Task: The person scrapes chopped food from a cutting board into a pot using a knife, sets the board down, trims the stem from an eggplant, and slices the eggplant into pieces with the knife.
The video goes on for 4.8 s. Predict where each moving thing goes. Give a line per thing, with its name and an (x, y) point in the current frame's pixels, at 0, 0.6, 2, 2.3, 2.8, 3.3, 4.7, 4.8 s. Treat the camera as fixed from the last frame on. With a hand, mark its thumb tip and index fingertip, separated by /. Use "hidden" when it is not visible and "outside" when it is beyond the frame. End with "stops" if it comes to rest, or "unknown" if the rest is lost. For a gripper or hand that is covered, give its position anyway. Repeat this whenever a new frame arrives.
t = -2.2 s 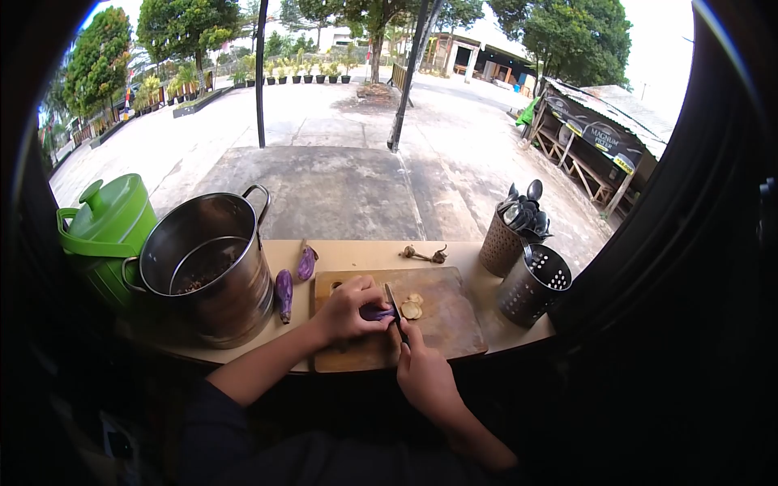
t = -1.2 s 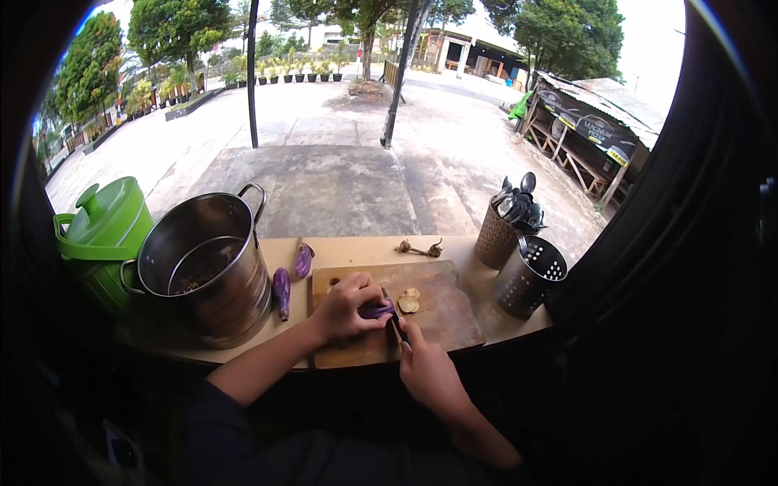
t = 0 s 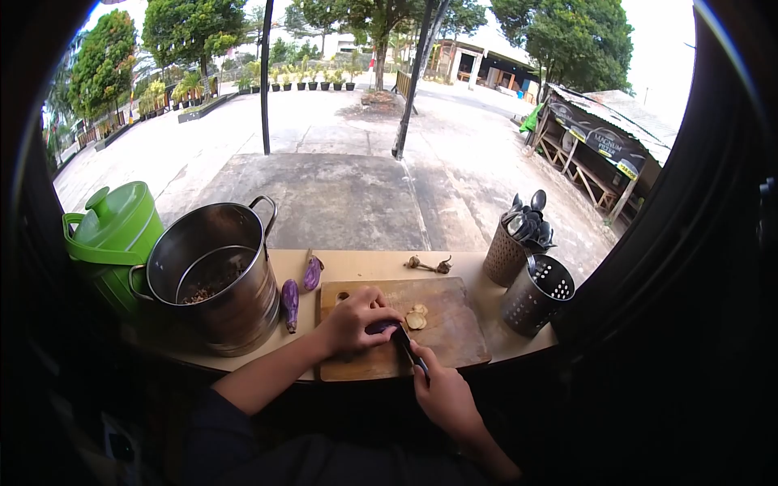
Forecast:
black-handled kitchen knife: (404, 341) (426, 329) (421, 323) (405, 324) (398, 324) (403, 321) stops
left hand: (391, 335)/(400, 320) (393, 330)/(398, 310) (391, 318)/(372, 303) (391, 319)/(366, 313) (392, 322)/(366, 319) (394, 325)/(369, 317) (397, 325)/(375, 313) (397, 325)/(377, 312)
right hand: (416, 370)/(416, 348) (431, 357)/(435, 330) (418, 353)/(430, 334) (405, 351)/(412, 320) (398, 353)/(404, 327) (402, 342)/(409, 320) stops

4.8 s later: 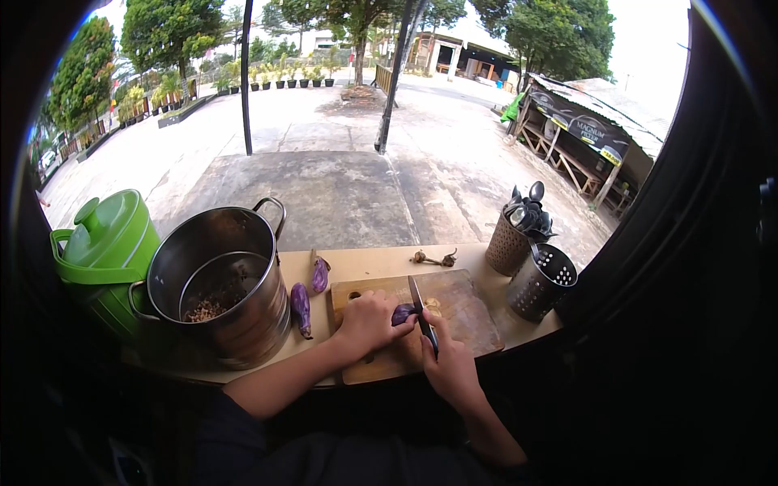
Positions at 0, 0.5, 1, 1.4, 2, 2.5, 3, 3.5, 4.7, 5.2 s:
black-handled kitchen knife: (422, 315) (416, 299) (418, 305) (417, 305) (413, 294) (414, 296) (414, 303) (414, 309) (413, 315) (415, 320)
right hand: (424, 341)/(428, 313) (419, 321)/(421, 299) (423, 329)/(424, 308) (422, 328)/(425, 305) (416, 317)/(419, 295) (417, 318)/(420, 298) (417, 326)/(420, 305) (417, 328)/(421, 308) (417, 332)/(420, 316) (420, 341)/(423, 328)

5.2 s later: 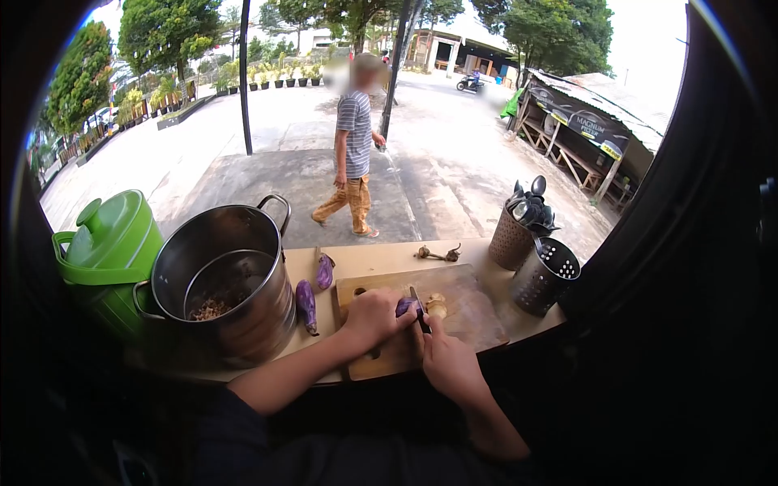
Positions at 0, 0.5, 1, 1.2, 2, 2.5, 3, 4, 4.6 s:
black-handled kitchen knife: (421, 315) (420, 314) (419, 318) (418, 315) (422, 332) (432, 336) (441, 335) (437, 340) (432, 341)
left hand: (417, 310)/(398, 306) (416, 310)/(397, 307) (417, 311)/(398, 305) (418, 310)/(395, 307) (417, 311)/(392, 309) (417, 315)/(390, 307) (417, 319)/(405, 292) (412, 310)/(386, 301) (413, 312)/(387, 309)
right hand: (426, 336)/(428, 323) (423, 333)/(428, 324) (424, 335)/(429, 327) (423, 334)/(426, 327) (428, 352)/(432, 340) (439, 353)/(443, 340) (444, 357)/(449, 332) (438, 368)/(441, 335) (432, 367)/(436, 336)

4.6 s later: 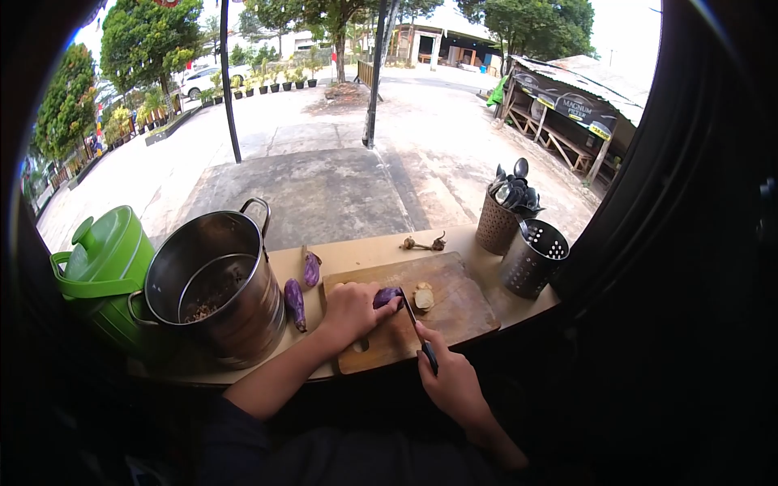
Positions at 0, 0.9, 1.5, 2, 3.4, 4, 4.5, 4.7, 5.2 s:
black-handled kitchen knife: (418, 330) (398, 281) (405, 295) (405, 298) (405, 307) stops
right hand: (420, 357)/(422, 325) (401, 298)/(402, 278) (409, 317)/(408, 297) (409, 323)/(409, 300) (410, 329)/(412, 310) (409, 325)/(410, 307) (410, 323)/(409, 306) (412, 330)/(411, 312) (407, 326)/(408, 309)

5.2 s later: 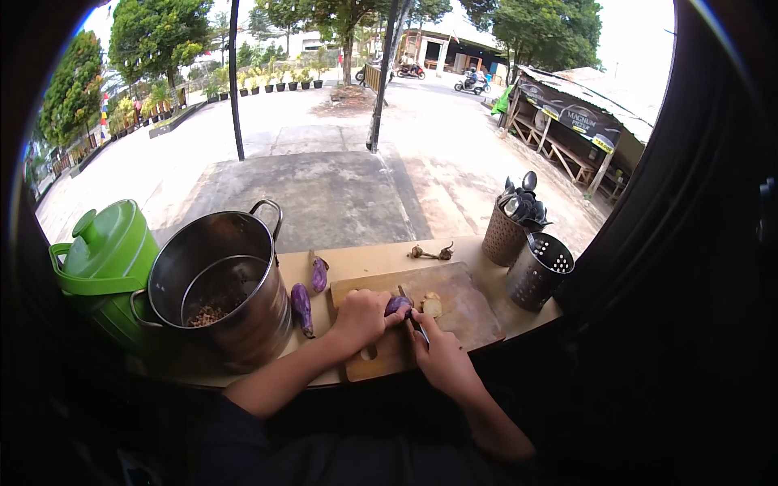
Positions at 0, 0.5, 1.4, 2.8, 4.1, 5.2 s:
black-handled kitchen knife: (412, 316) (412, 321) (414, 326) (430, 337) (409, 297) (414, 311)
right hand: (416, 335)/(417, 318) (419, 338)/(418, 320) (421, 339)/(420, 323) (432, 364)/(435, 334) (411, 324)/(414, 296) (419, 339)/(419, 313)

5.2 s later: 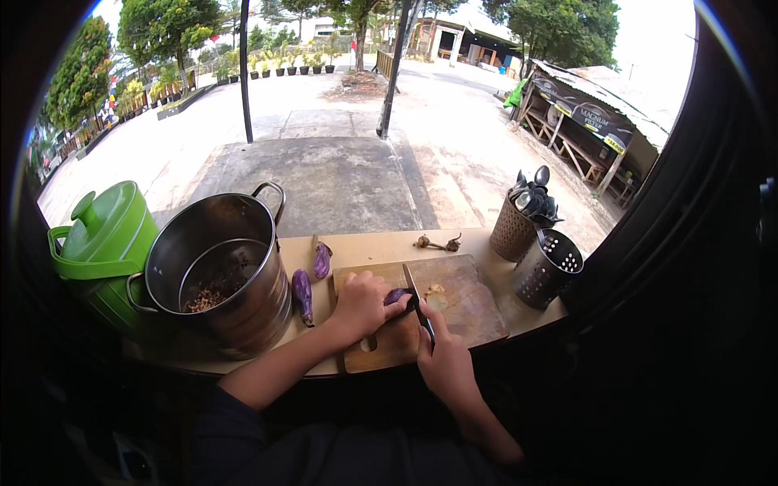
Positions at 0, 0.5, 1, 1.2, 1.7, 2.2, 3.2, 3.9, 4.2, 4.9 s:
black-handled kitchen knife: (418, 304) (418, 309) (409, 290) (418, 313) (416, 308) (415, 306) (416, 307) (411, 298) (416, 314) (414, 315)
right hand: (421, 333)/(423, 306) (422, 340)/(424, 311) (415, 316)/(417, 291) (422, 344)/(425, 318) (422, 337)/(423, 311) (418, 333)/(420, 305) (424, 336)/(436, 325) (423, 332)/(424, 315) (426, 345)/(427, 330) (425, 348)/(427, 331)

